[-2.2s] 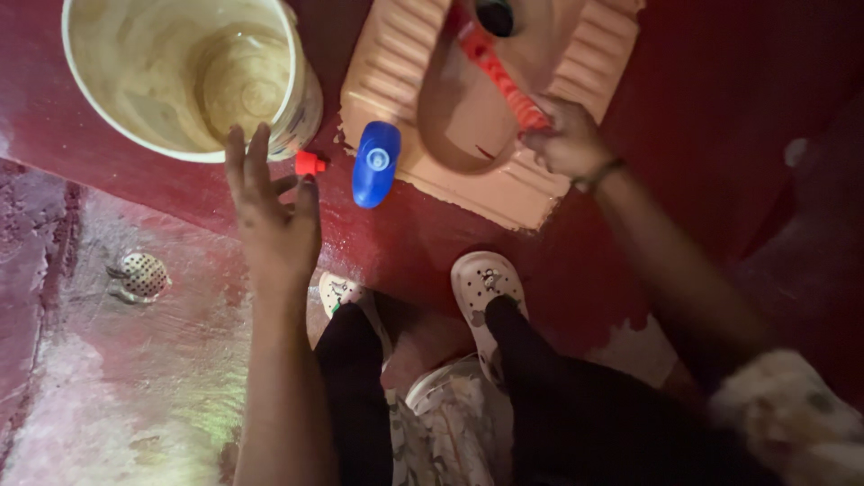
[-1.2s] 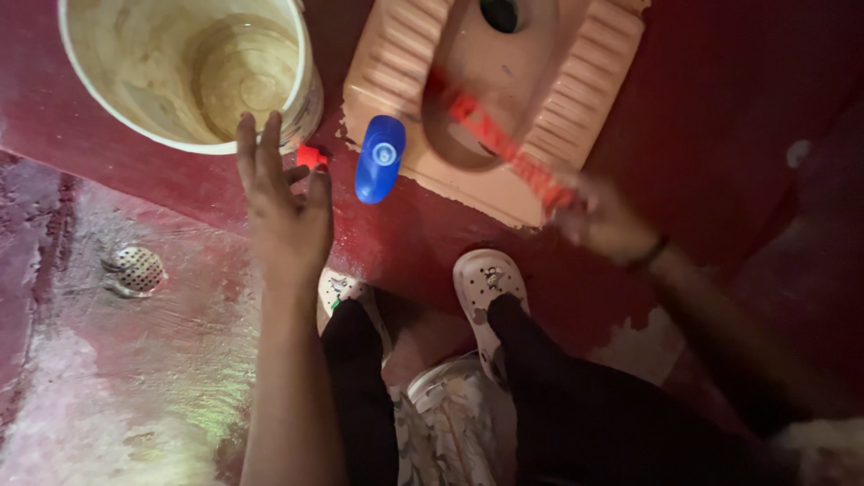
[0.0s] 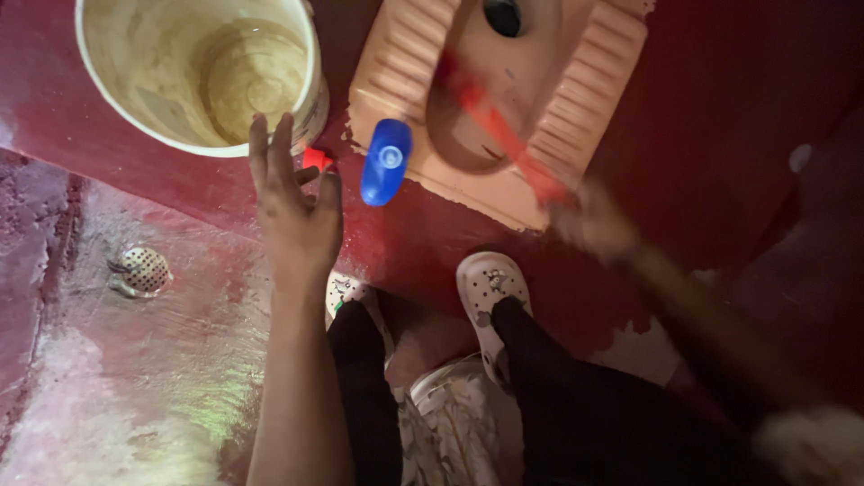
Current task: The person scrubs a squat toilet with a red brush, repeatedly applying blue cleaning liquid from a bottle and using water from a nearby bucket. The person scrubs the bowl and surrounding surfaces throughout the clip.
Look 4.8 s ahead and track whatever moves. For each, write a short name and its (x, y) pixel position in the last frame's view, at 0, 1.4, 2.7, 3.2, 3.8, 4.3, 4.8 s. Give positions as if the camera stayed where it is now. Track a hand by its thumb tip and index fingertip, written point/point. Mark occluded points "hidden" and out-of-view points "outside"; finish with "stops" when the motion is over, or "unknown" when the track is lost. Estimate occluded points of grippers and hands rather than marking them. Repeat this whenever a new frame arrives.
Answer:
red toilet brush: (495, 128) (784, 77) outside outside outside outside outside
left hand: (326, 170)/(285, 111) (237, 380)/(216, 172) outside outside outside outside/(853, 435) outside
right hand: (554, 214)/(545, 167) (841, 220)/(838, 158) outside (710, 37)/(710, 50) (671, 39)/(669, 30) (678, 8)/(672, 24) outside

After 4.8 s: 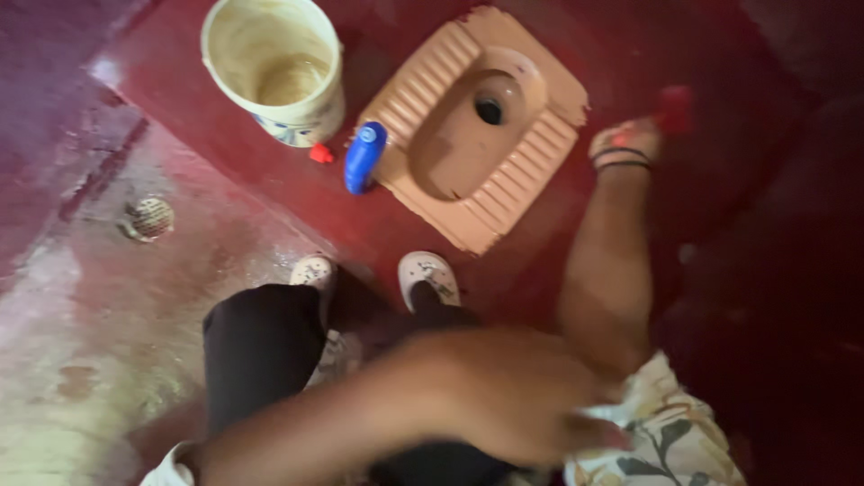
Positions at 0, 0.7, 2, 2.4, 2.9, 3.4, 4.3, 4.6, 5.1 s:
red toilet brush: (655, 119) (615, 149) (644, 207) (635, 198) (613, 185) (599, 177) (604, 166) (593, 156) (586, 155)
blue cleaner bottle: (363, 158) (363, 158) (448, 103) (542, 120) (539, 123) (542, 123) (431, 50) (446, 45) (404, 3)
left hand: (597, 434)/(582, 424) (353, 157)/(336, 146) (457, 135)/(428, 74) (524, 141)/(537, 82) (527, 124)/(556, 89) (540, 119)/(561, 88) (439, 66)/(404, 32) (432, 48)/(380, 22) outside
right hand: (641, 108)/(632, 111) (592, 194)/(586, 190) (614, 261)/(615, 252) (606, 258)/(610, 246) (589, 253)/(600, 237) (583, 247)/(598, 231) (589, 236)/(606, 218) (586, 229)/(599, 203) (581, 235)/(595, 215)

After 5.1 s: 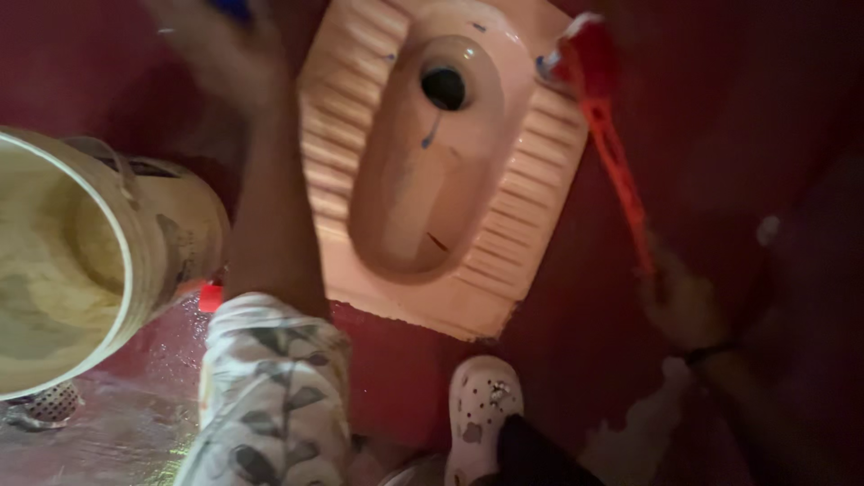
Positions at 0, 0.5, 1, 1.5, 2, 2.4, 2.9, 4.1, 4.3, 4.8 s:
red toilet brush: (607, 146) (594, 159) (573, 151) (611, 195) (616, 185) (626, 186) (614, 176) (615, 132) (596, 132) (622, 125)
blue cleaner bottle: (232, 8) (170, 4) outside (320, 21) (286, 10) (193, 39) (225, 24) outside stops
left hand: outside (222, 30)/(140, 16) (287, 66)/(175, 33) (327, 49)/outside (316, 13)/outside (254, 75)/(184, 68) (262, 63)/(199, 42) (395, 317)/(308, 258) (353, 312)/(278, 260) (220, 249)/(117, 209)
right hand: (643, 276)/(650, 234) (638, 287)/(643, 236) (629, 274)/(628, 224) (660, 321)/(664, 278) (656, 316)/(660, 275) (657, 315)/(664, 272) (639, 303)/(650, 256) (619, 247)/(628, 207) (618, 245)/(623, 202) (625, 217)/(627, 191)

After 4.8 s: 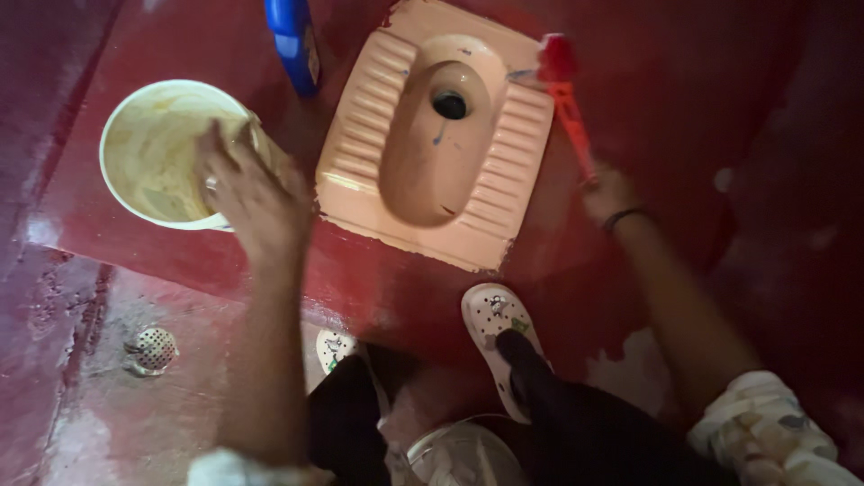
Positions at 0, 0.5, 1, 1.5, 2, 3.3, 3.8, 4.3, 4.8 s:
red toilet brush: (570, 111) (578, 110) (572, 104) (572, 107) (575, 103) (551, 118) (548, 107) (559, 121) (551, 111)
left hand: (287, 163)/(238, 127) (276, 177)/(209, 127) (254, 197)/(211, 126) (257, 200)/(215, 126) (259, 196)/(218, 127) (257, 197)/(219, 124) (256, 201)/(220, 129) stops
right hand: (584, 181)/(584, 163) (608, 186)/(605, 156) (613, 176)/(603, 147) (608, 171)/(601, 151) (604, 171)/(599, 152) (604, 180)/(596, 154) (608, 175)/(601, 140) (606, 182)/(604, 161) (613, 169)/(601, 144)

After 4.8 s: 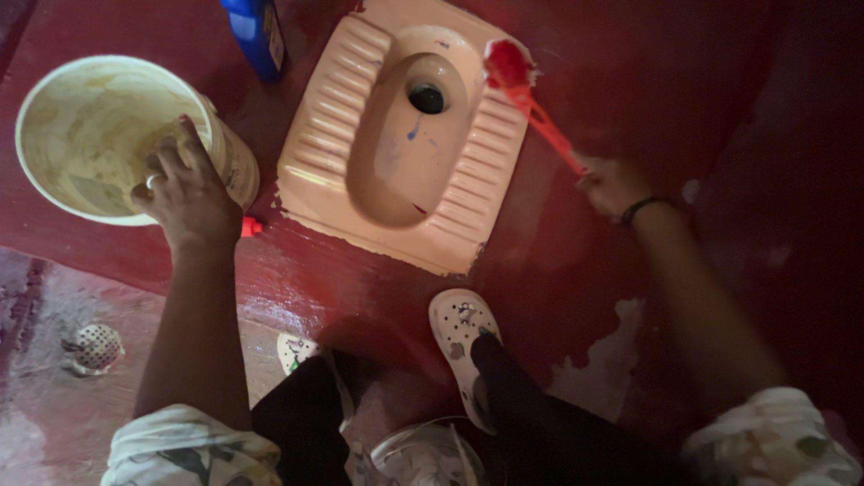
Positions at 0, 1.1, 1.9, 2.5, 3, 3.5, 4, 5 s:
red toilet brush: (535, 113) (555, 108) (551, 99) (529, 109) (535, 110) (536, 111) (548, 108) (442, 42)
left hand: (216, 198)/(177, 116) (217, 198)/(176, 116) (217, 200)/(176, 117) (215, 198)/(175, 118) (222, 200)/(176, 119) (217, 199)/(175, 117) (221, 194)/(177, 116) (234, 231)/(130, 185)
right hand: (595, 176)/(584, 149) (592, 171)/(586, 149) (583, 172)/(577, 138) (580, 177)/(574, 144) (577, 181)/(572, 160) (578, 175)/(571, 163) (601, 183)/(584, 154) (495, 128)/(492, 79)

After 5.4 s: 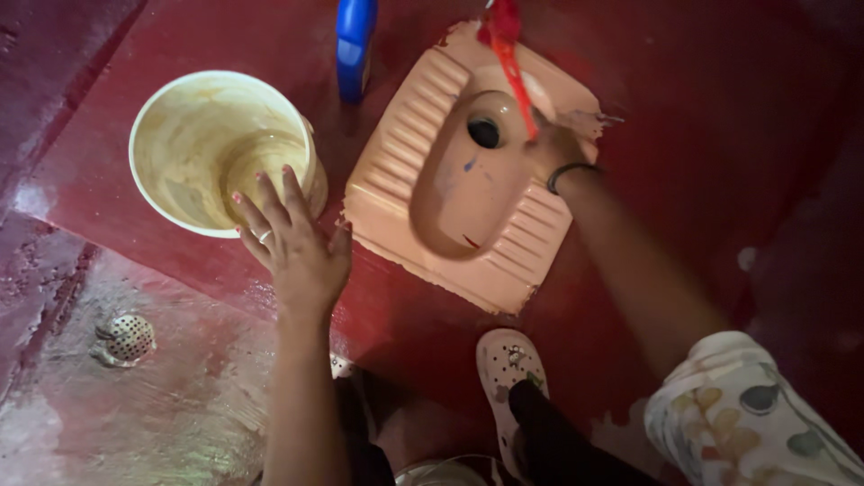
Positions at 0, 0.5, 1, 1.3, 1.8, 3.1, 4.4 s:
red toilet brush: (512, 70) (509, 64) (511, 74) (484, 82) (484, 85) (505, 77) (483, 73)
right hand: (532, 147)/(531, 106) (529, 151)/(528, 122) (528, 159)/(529, 123) (522, 158)/(519, 122) (523, 160)/(524, 121) (526, 160)/(526, 124) (520, 154)/(519, 115)

